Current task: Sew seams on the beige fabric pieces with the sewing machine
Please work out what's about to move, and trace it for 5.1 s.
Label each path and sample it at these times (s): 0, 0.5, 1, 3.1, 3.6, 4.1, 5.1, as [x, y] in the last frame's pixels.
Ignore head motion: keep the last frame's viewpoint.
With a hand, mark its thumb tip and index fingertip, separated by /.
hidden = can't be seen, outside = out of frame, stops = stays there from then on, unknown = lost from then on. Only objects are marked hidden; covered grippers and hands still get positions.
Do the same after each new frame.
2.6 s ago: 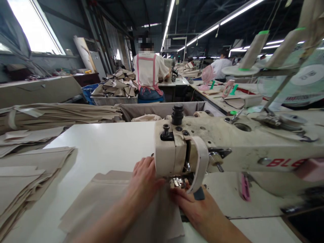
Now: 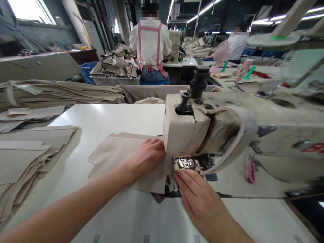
beige fabric piece: [131, 162] [127, 190] [146, 195] [149, 160] [143, 172] [136, 188] [134, 178]
right hand: [184, 191]/[174, 177] [194, 199]/[184, 178] [181, 191]/[176, 187] [191, 192]/[175, 183] [193, 194]/[177, 180] unknown

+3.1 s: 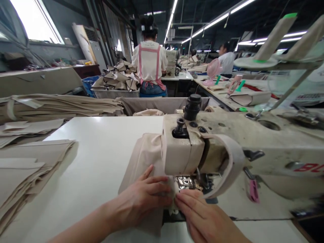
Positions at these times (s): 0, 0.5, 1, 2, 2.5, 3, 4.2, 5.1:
beige fabric piece: [147, 177] [141, 191] [133, 210] [131, 198] [132, 184] [131, 173] [129, 173] [128, 175]

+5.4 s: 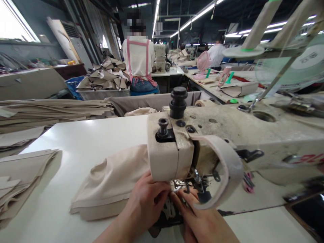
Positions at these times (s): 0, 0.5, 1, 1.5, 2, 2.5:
right hand: [191, 217]/[172, 200] [195, 214]/[172, 193] [193, 212]/[172, 187] [196, 211]/[176, 194] [191, 210]/[172, 187] [190, 208]/[172, 188]

